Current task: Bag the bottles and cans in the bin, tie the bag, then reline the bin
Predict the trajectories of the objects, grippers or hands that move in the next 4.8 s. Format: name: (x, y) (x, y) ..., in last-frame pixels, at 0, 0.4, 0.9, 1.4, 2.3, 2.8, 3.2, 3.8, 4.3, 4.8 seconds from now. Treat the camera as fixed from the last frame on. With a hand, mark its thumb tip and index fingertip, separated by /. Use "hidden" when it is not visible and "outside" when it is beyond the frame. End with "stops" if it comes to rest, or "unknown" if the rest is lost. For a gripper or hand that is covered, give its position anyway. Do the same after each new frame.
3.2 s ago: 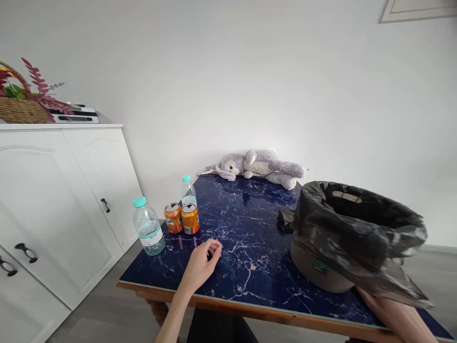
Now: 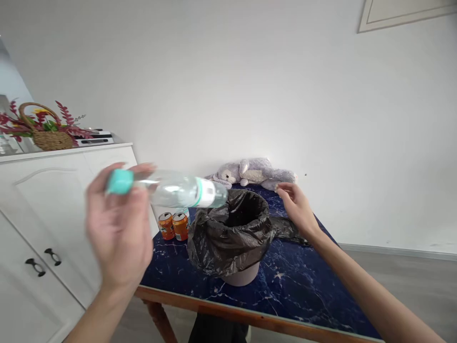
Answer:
clear plastic bottle with teal cap: (173, 190) (230, 209) hidden hidden hidden hidden hidden hidden hidden hidden
clear plastic bottle with teal cap: (181, 211) (181, 211) (181, 211) (182, 203) (216, 178) (228, 209) (247, 226) stops
orange soda can: (181, 227) (181, 227) (181, 227) (181, 227) (181, 227) (181, 227) (181, 227) (185, 216) (217, 209) (223, 221)
left hand: (154, 188)/(128, 163) (235, 203)/(235, 195) (200, 193)/(202, 192) (186, 192)/(184, 187) (197, 171)/(194, 157) (218, 198)/(225, 190) (194, 183)/(202, 186) (189, 218)/(189, 206) (217, 214)/(216, 186) (181, 221)/(175, 211)
right hand: (279, 189)/(277, 186) (240, 202)/(240, 187) (242, 206)/(242, 190) (243, 208)/(242, 191) (238, 202)/(243, 196) (239, 191)/(240, 195) (237, 192)/(240, 195) (237, 195)/(240, 193) (239, 195)/(241, 193) (236, 197)/(241, 194)

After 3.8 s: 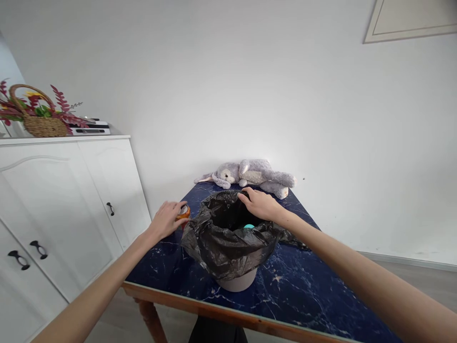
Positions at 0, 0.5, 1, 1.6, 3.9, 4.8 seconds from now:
black plastic trash bag: (230, 237) (230, 242) (230, 239) (230, 240) (235, 226) (236, 200)
orange soda can: (183, 214) (220, 209) (225, 221) (225, 221) hidden hidden
orange soda can: (169, 221) (169, 221) (166, 220) (207, 184) hidden hidden
left hand: (188, 216)/(187, 204) (221, 213)/(221, 184) (179, 219)/(172, 208) (202, 187)/(199, 165) (207, 228)/(210, 211) (244, 196)/(239, 188)
right hand: (239, 195)/(241, 193) (241, 195)/(242, 193) (237, 197)/(242, 194) (241, 192)/(240, 195) (270, 244)/(259, 228) (237, 188)/(245, 203)

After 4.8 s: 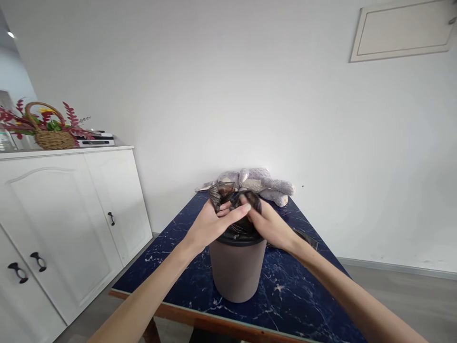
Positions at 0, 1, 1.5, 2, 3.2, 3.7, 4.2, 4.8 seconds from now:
black plastic trash bag: (237, 212) (234, 213) (235, 217) (253, 223) (239, 221) (236, 220) stops
left hand: (244, 206)/(240, 198) (236, 196)/(236, 213) (242, 232)/(219, 201) (234, 223)/(236, 228) (240, 203)/(239, 204) (230, 198)/(225, 204) (237, 198)/(230, 206) (232, 201)/(224, 208)
right hand: (238, 198)/(245, 213) (230, 234)/(233, 218) (228, 202)/(222, 211) unknown

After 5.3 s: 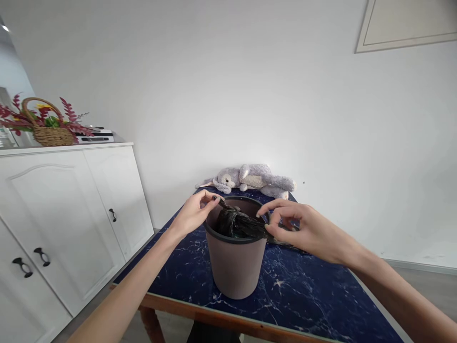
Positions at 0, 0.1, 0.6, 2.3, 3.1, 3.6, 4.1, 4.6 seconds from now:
gray-brown plastic waste bin: (236, 254) (236, 254) (236, 254) (234, 249) (233, 244) (230, 232) (228, 227) (228, 227)
black plastic trash bag: (236, 223) (235, 223) (237, 225) (355, 207) (316, 250) (337, 267) stops
spare black plastic trash bag: (287, 246) (287, 246) (287, 246) (287, 246) (287, 246) (287, 246) (285, 236) (281, 240)
left hand: (225, 197)/(217, 206) (229, 192)/(220, 200) (219, 197)/(209, 206) (209, 219)/(211, 201) (210, 220)/(215, 207) (210, 208)/(216, 198) (219, 228)/(220, 220) (205, 264)/(209, 269)
right hand: (266, 224)/(276, 239) (261, 207)/(268, 223) (263, 207)/(273, 221) (373, 181)/(356, 180) (282, 251)/(281, 253) (287, 258)/(288, 257) (258, 238)/(260, 229) (260, 240)/(263, 235)

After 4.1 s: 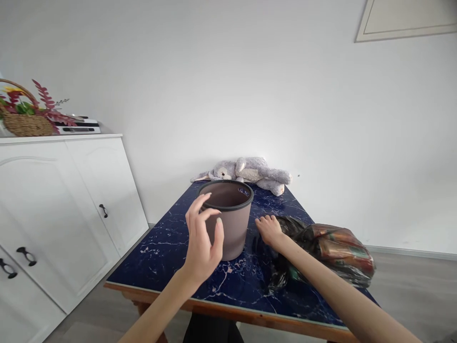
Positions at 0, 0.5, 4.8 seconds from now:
gray-brown plastic waste bin: (228, 222) (228, 222) (236, 241)
left hand: (218, 222)/(220, 215) (203, 259)/(207, 264) (254, 257)/(283, 242)

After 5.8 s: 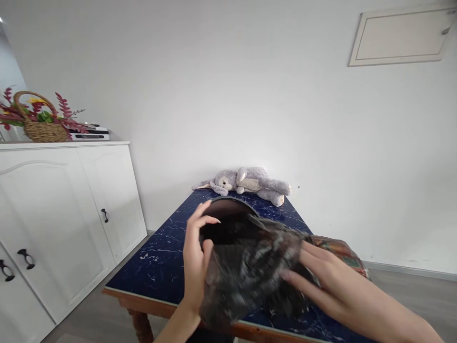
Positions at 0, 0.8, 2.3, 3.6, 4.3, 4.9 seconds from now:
gray-brown plastic waste bin: (227, 229) (227, 248) (223, 249) (282, 216) (285, 212) (285, 212)
spare black plastic trash bag: (251, 269) (238, 218) (222, 235) (284, 200) (289, 199) (289, 199)
left hand: (211, 231)/(217, 222) (211, 203)/(204, 190) (199, 203)/(198, 203) (206, 255)/(205, 245) (201, 265)/(205, 253) (199, 265)/(204, 251)
right hand: (282, 274)/(265, 247) (268, 229)/(266, 221) (259, 205)/(242, 208) (282, 200)/(286, 199) (241, 281)/(237, 283) (241, 273)/(240, 279)

